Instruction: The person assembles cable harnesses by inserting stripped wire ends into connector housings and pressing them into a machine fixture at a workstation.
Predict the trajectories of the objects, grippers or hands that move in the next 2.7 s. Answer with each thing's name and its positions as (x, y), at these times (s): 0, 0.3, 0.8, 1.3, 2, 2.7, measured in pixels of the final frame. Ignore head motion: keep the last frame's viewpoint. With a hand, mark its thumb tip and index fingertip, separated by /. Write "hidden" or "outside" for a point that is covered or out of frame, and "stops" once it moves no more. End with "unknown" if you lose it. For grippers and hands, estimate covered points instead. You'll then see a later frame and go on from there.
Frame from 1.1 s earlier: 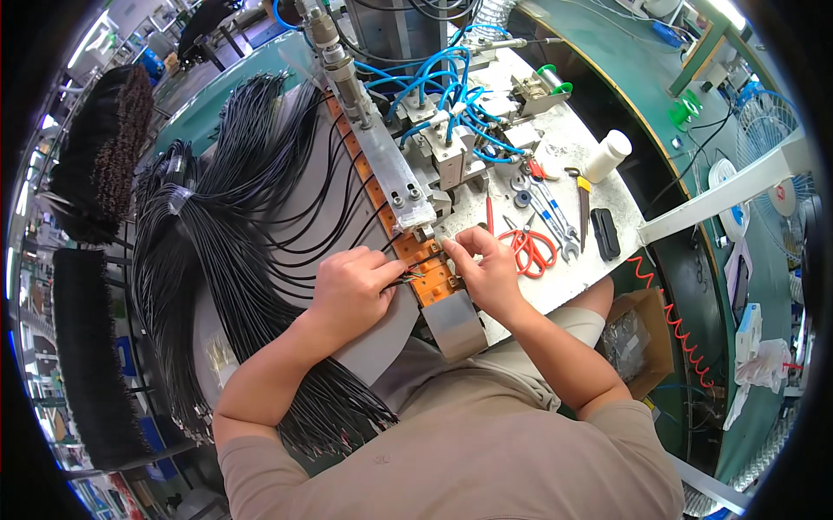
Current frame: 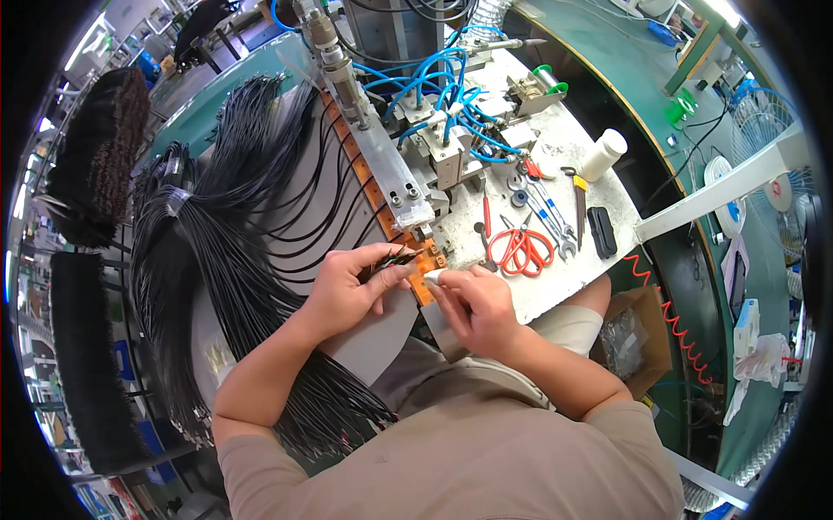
black cables with stripped wire ends: (380, 266) (385, 271) (384, 275) (385, 273) (384, 283) (385, 268)
right hand: (441, 286)/(445, 275) (434, 274)/(433, 263) (428, 277)/(427, 269) (425, 282)/(426, 277) (431, 275)/(439, 269) (437, 257)/(446, 255)

